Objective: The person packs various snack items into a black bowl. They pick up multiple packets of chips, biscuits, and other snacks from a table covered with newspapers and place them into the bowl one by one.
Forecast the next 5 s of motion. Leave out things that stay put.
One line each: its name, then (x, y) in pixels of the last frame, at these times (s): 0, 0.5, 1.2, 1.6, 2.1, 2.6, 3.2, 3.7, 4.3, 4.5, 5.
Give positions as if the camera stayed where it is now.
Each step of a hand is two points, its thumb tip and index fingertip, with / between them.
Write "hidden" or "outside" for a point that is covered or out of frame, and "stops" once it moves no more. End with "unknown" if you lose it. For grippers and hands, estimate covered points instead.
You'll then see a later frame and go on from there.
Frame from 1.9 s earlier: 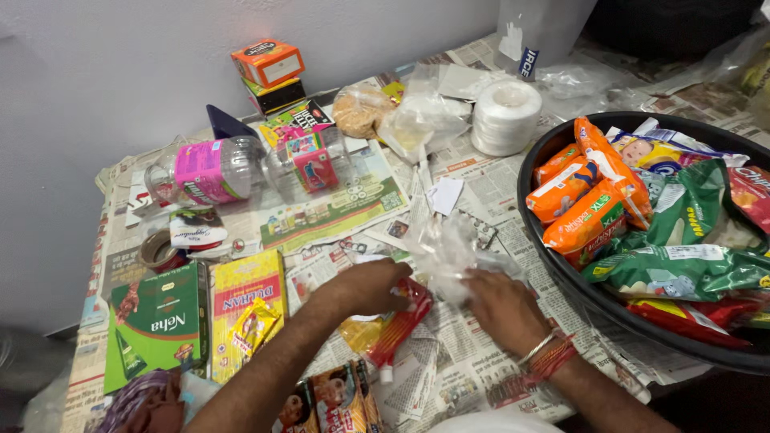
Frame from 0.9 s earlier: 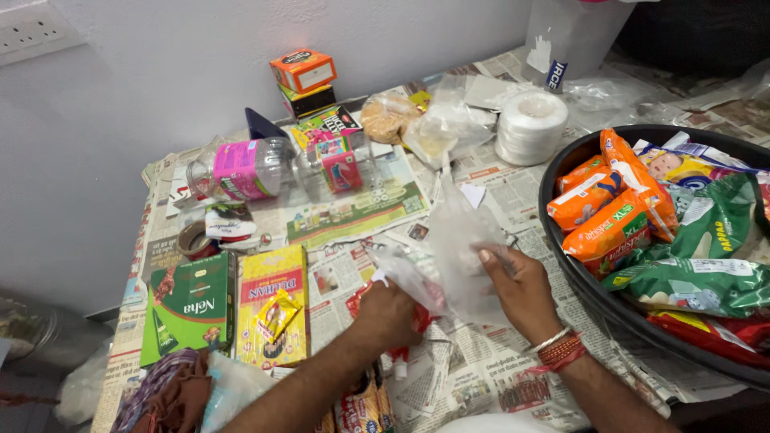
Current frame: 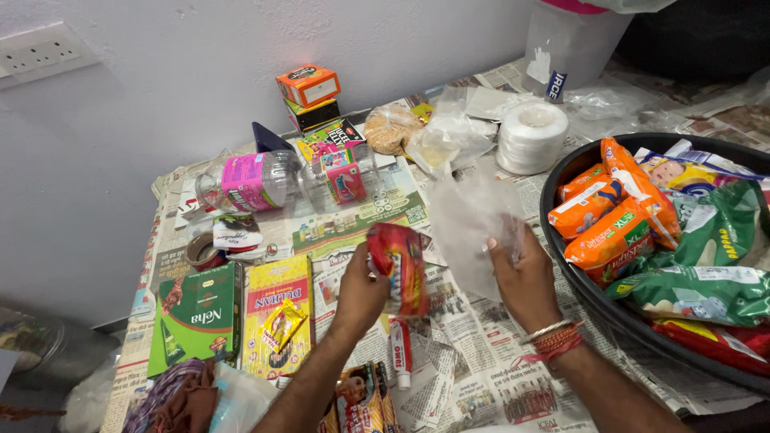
clear plastic bag: (472, 229) (409, 254) (225, 257) (110, 285) (4, 291) hidden hidden hidden hidden hidden hidden
red snack wrapper: (398, 269) (401, 269) (243, 262) (115, 269) outside (2, 383) hidden hidden hidden hidden hidden
small yellow sachet: (282, 326) (282, 326) (282, 326) (282, 326) (282, 326) (282, 326) (289, 318) (295, 304) (371, 291) (314, 279) (234, 313)
left hand: (385, 275)/(382, 240) (415, 279)/(398, 269) (231, 281)/(206, 271) (131, 299)/(108, 286) outside (100, 365)/(73, 341) (296, 338)/(285, 299) (312, 318)/(297, 293) (372, 284)/(371, 257) (308, 279)/(301, 256) (189, 290)/(147, 271)
right hand: (491, 240)/(498, 219) (426, 339)/(421, 301) (416, 342)/(405, 294) (421, 317)/(417, 300) (411, 319)/(405, 294) (413, 312)/(407, 287) (413, 331)/(408, 305) (406, 326)/(404, 302) (393, 298)/(387, 284) (400, 296)/(392, 281) (378, 304)/(375, 295)

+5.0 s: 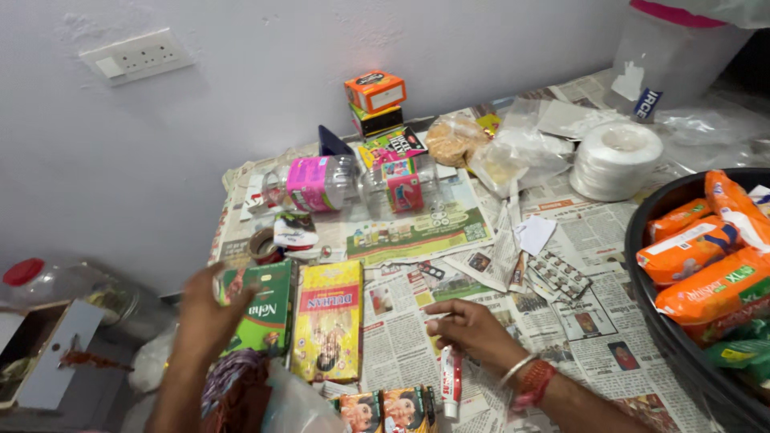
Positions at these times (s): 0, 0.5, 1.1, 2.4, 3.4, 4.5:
small yellow sachet: (296, 321) (203, 351) stops
green Neha box: (257, 308) (262, 305) (265, 297) (231, 228) (425, 285) (667, 282)
yellow Dulhan box: (327, 321) (327, 321) (346, 306) (373, 249) (478, 290) outside
purple checkered cloth: (235, 373) (235, 373) (235, 373) (240, 344) (316, 331) (316, 331)
left hand: (254, 288)/(220, 265) (271, 321)/(240, 314) (241, 290)/(234, 302) (234, 245)/(200, 229) (454, 279)/(428, 237) (675, 294)/(606, 192)
right hand: (432, 327)/(428, 316) (372, 341)/(373, 344) (366, 321)/(365, 318) (416, 271)/(404, 268) (484, 286)/(476, 275) outside

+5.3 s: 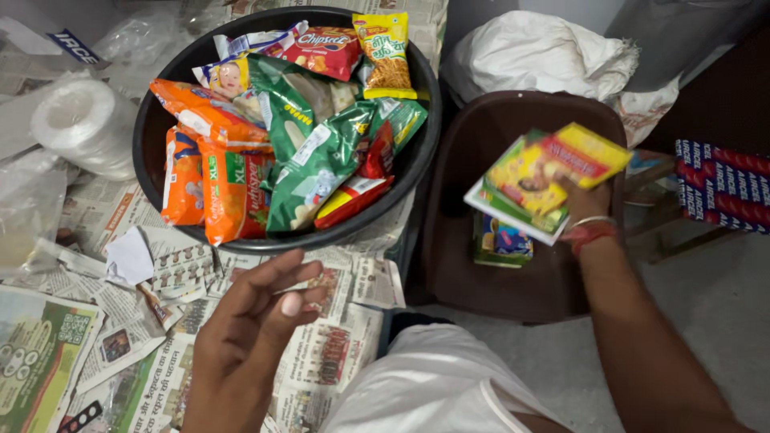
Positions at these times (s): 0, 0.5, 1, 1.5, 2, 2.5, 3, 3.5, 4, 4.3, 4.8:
green Neha box: (520, 192) (506, 254) (486, 262) hidden hidden hidden hidden hidden hidden hidden hidden
yellow Dulhan box: (557, 168) (527, 226) (459, 242) (459, 242) (459, 242) hidden hidden hidden hidden hidden hidden
black strip with round dots: (79, 417) (79, 417) (79, 417) (79, 417) (79, 417) (79, 417) outside outside outside outside hidden
left hand: (292, 300)/(295, 259) (306, 301)/(309, 266) (125, 386)/(135, 347) outside outside outside outside outside outside outside outside
right hand: (555, 174)/(569, 157) (523, 228)/(542, 219) (529, 127)/(550, 116) (165, 374)/(137, 350) outside outside/(91, 418) (75, 429)/(85, 418) outside outside outside outside

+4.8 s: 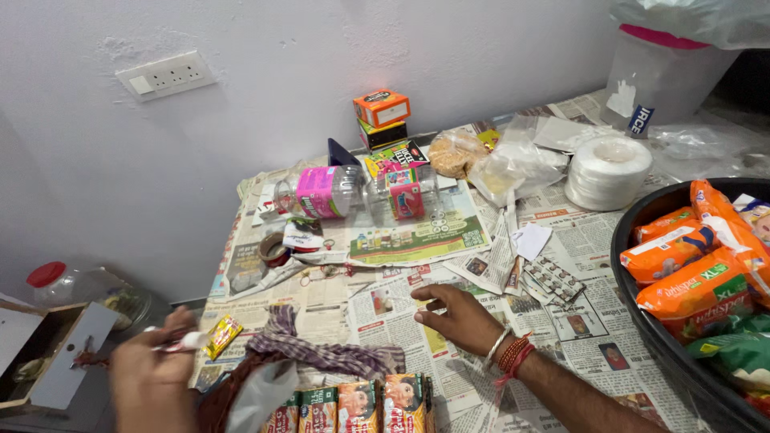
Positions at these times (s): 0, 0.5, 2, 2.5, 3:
red and white toothpaste tube: (174, 344) (158, 387) hidden hidden hidden
left hand: (164, 329)/(166, 316) (111, 326)/(101, 327) (317, 239)/(313, 234) (337, 240)/(341, 238) (345, 274)/(341, 268)
right hand: (417, 317)/(415, 298) (419, 318)/(416, 299) (432, 321)/(428, 308) stops

